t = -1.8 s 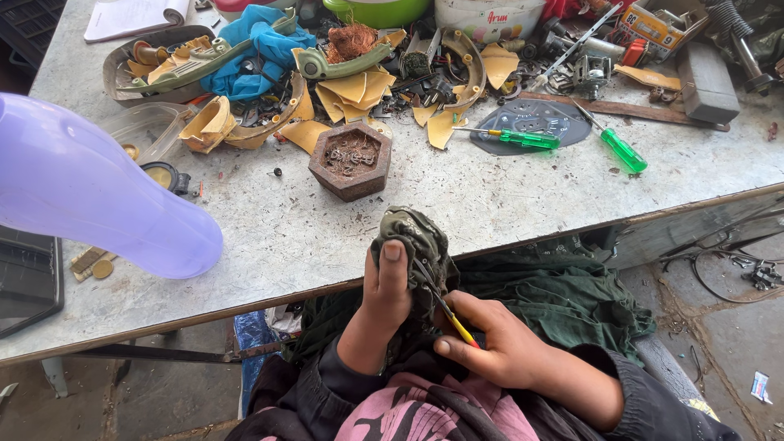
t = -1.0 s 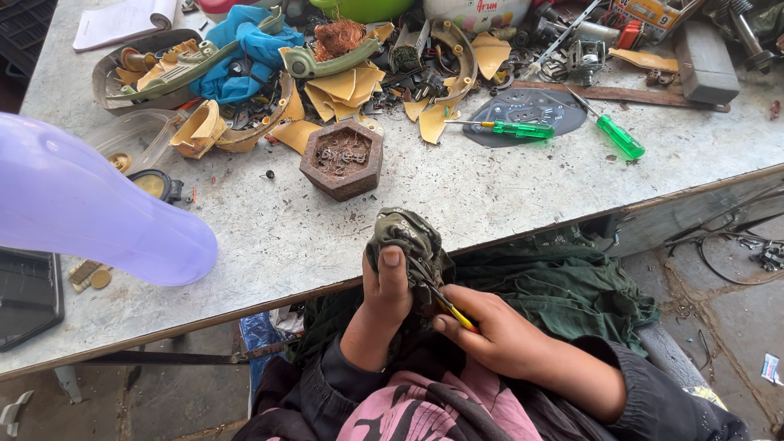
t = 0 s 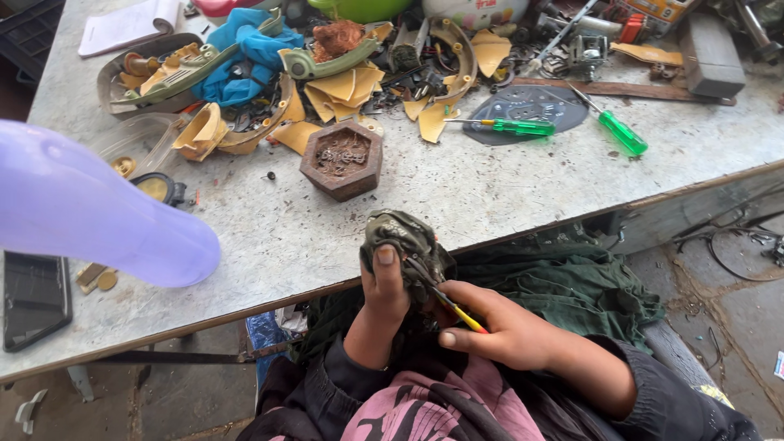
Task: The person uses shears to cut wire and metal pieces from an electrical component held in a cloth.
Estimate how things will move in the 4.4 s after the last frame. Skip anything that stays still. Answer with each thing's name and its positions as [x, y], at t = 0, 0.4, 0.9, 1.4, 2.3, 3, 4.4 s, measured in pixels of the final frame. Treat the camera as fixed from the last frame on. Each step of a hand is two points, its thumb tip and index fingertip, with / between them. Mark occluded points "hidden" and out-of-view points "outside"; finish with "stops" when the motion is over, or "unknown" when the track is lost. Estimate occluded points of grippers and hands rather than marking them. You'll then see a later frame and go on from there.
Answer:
yellow and red handled shears: [452, 306] [436, 289] [441, 313] [438, 304] [444, 283] [456, 326] [449, 299]
copper-wound component wrapped in dark green cloth: [408, 252] [403, 246] [410, 254] [408, 246] [400, 246] [416, 266] [411, 251]
left hand: [385, 247]/[417, 230] [367, 244]/[406, 228] [362, 245]/[422, 236] [364, 230]/[420, 225] [357, 260]/[389, 229] [383, 267]/[434, 254] [380, 248]/[408, 239]
right hand: [444, 341]/[431, 297] [433, 317]/[439, 264] [453, 346]/[441, 358] [446, 335]/[438, 349] [437, 305]/[455, 252] [444, 355]/[447, 353] [441, 312]/[447, 303]

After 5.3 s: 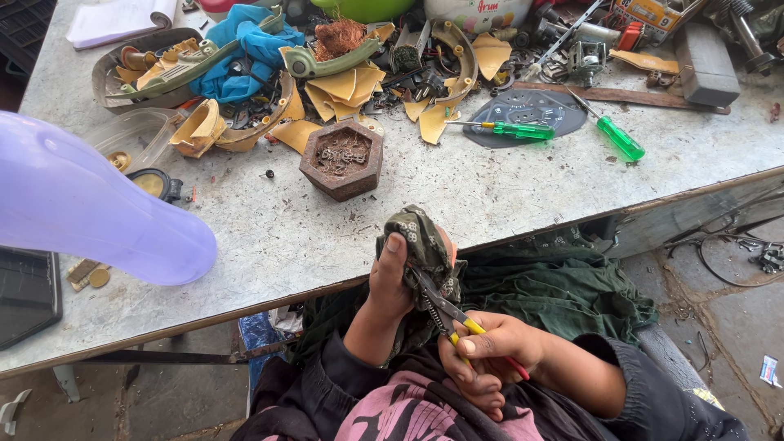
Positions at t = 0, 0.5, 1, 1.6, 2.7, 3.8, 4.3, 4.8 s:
yellow and red handled shears: [453, 318] [453, 330] [445, 317] [462, 314] [464, 312] [464, 302] [466, 310] [469, 307]
copper-wound component wrapped in dark green cloth: [420, 251] [414, 257] [414, 253] [397, 247] [409, 251] [420, 257] [429, 257] [427, 263]
left hand: [391, 235]/[435, 252] [391, 261]/[443, 263] [374, 249]/[410, 236] [354, 247]/[394, 230] [369, 250]/[411, 232] [404, 258]/[434, 253] [411, 251]/[441, 255] [423, 261]/[433, 265]
right hand: [465, 339]/[472, 373] [475, 346]/[468, 392] [445, 357]/[424, 338] [452, 351]/[444, 297] [447, 333]/[449, 286] [450, 313]/[460, 263] [453, 338]/[439, 322] [455, 337]/[469, 330]

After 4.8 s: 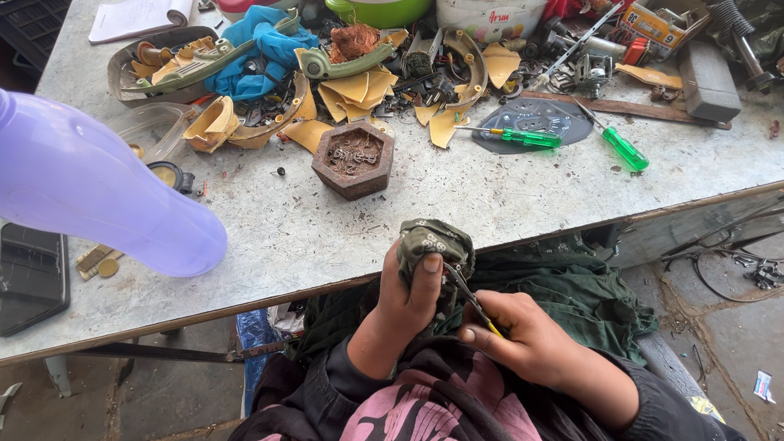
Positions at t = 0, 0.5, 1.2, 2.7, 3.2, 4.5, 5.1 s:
yellow and red handled shears: [477, 306] [473, 306] [466, 286] [467, 330] [462, 311] [474, 302] [488, 281]
copper-wound component wrapped in dark green cloth: [437, 260] [435, 248] [427, 253] [435, 259] [422, 250] [430, 247] [429, 233]
left hand: [434, 257]/[443, 263] [424, 236]/[434, 257] [425, 267]/[438, 252] [407, 240]/[447, 262] [386, 232]/[421, 231] [396, 240]/[437, 231] [392, 206]/[446, 211]
right hand: [462, 334]/[476, 329] [490, 318]/[495, 352] [461, 291]/[460, 276] [473, 343]/[488, 389] [452, 340]/[447, 336] [458, 324]/[469, 307] [473, 305]/[483, 275]

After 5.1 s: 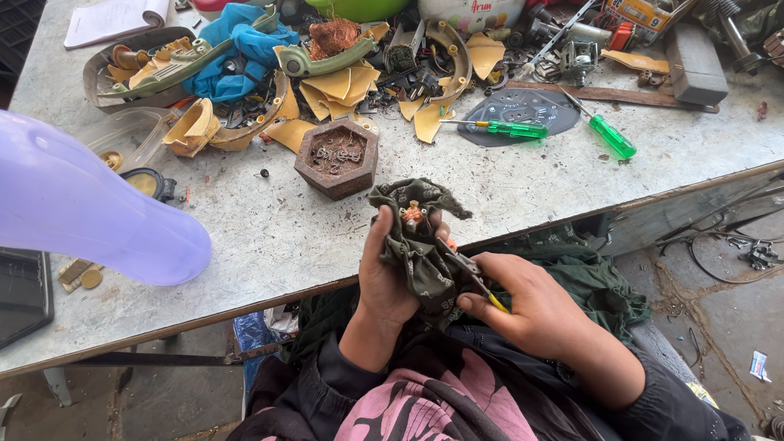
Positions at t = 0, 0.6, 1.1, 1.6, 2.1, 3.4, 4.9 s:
yellow and red handled shears: [478, 279] [487, 265] [494, 223] [449, 292] [452, 299] [467, 312] [467, 292]
copper-wound component wrapped in dark green cloth: [415, 233] [415, 232] [387, 231] [402, 251] [407, 253] [417, 270] [439, 252]
left hand: [376, 207]/[432, 209] [372, 208]/[433, 197] [371, 230]/[398, 191] [382, 260]/[397, 239] [388, 266]/[402, 252] [408, 277]/[435, 237] [418, 236]/[458, 240]
right hand: [463, 304]/[473, 273] [471, 291]/[481, 253] [477, 244]/[494, 199] [438, 317]/[444, 272] [436, 325]/[441, 280] [459, 341]/[437, 323] [479, 301]/[483, 339]

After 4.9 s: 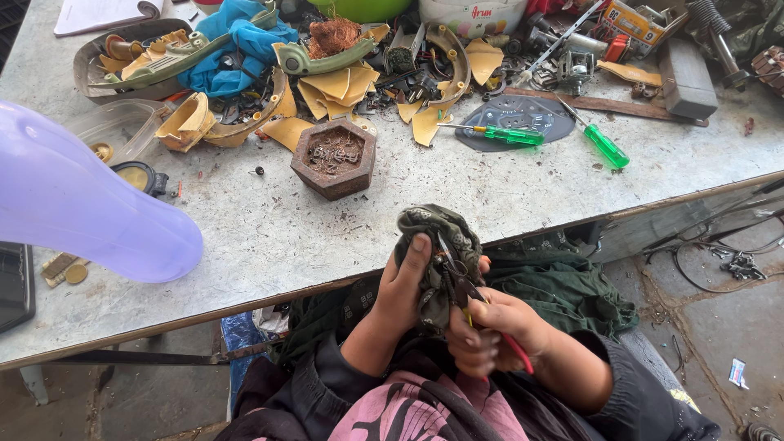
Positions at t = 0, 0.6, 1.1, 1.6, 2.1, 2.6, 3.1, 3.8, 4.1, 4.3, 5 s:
yellow and red handled shears: [466, 292] [464, 293] [460, 279] [469, 283] [465, 298] [456, 302] [457, 326] [452, 319] [458, 316] [458, 309] [455, 309]
copper-wound component wrapped in dark green cloth: [439, 251] [439, 248] [429, 241] [426, 244] [419, 247] [413, 266] [418, 276] [410, 268] [420, 267] [421, 265] [421, 248]
left hand: [418, 235]/[457, 240] [413, 228]/[462, 235] [399, 224]/[437, 225] [397, 221]/[451, 226] [399, 249]/[423, 229] [388, 281]/[425, 245] [381, 269]/[444, 263] [379, 257]/[431, 245] [396, 260]/[448, 250] [396, 246]/[449, 253] [430, 254]/[448, 249]
right hand: [477, 301]/[481, 338] [457, 306]/[472, 334] [448, 293]/[462, 249] [472, 315]/[448, 309] [448, 323]/[454, 304] [442, 319]/[465, 282] [439, 347]/[429, 296] [440, 341]/[428, 315] [446, 337]/[433, 322] [436, 317]/[437, 278] [463, 301]/[458, 344]

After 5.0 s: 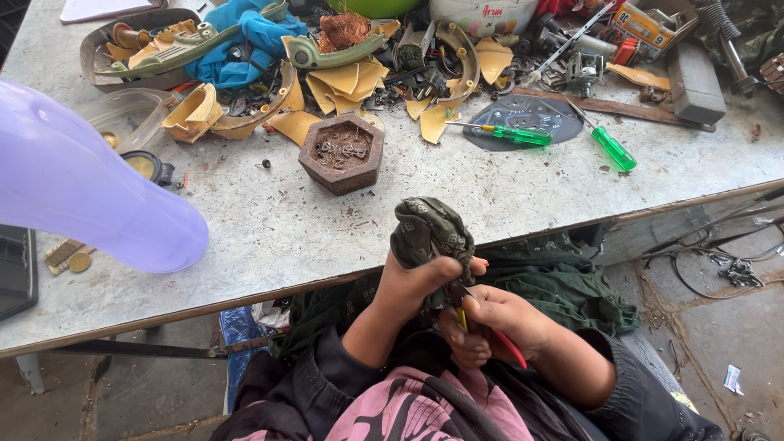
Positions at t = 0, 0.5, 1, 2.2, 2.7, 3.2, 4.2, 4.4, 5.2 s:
yellow and red handled shears: [464, 304] [453, 290] [432, 303] [441, 301] [444, 284] [442, 304] [444, 296] [439, 304] [445, 297]
copper-wound component wrapped in dark green cloth: [431, 241] [407, 238] [407, 245] [387, 254] [391, 253] [397, 254] [400, 245] [388, 247] [393, 258]
left hand: [440, 247]/[458, 243] [418, 239]/[432, 233] [369, 218]/[429, 233] [359, 272]/[378, 240] [379, 256]/[384, 238] [363, 245]/[422, 238] [356, 228]/[414, 215] [346, 242]/[395, 223] [380, 271]/[391, 246]
right hand: [473, 296]/[466, 340] [452, 310]/[432, 306] [461, 288]/[440, 347] [443, 323]/[431, 275] [446, 310]/[445, 243] [447, 323]/[431, 336] [448, 317]/[417, 323] [443, 329]/[428, 303] [441, 320]/[434, 279]

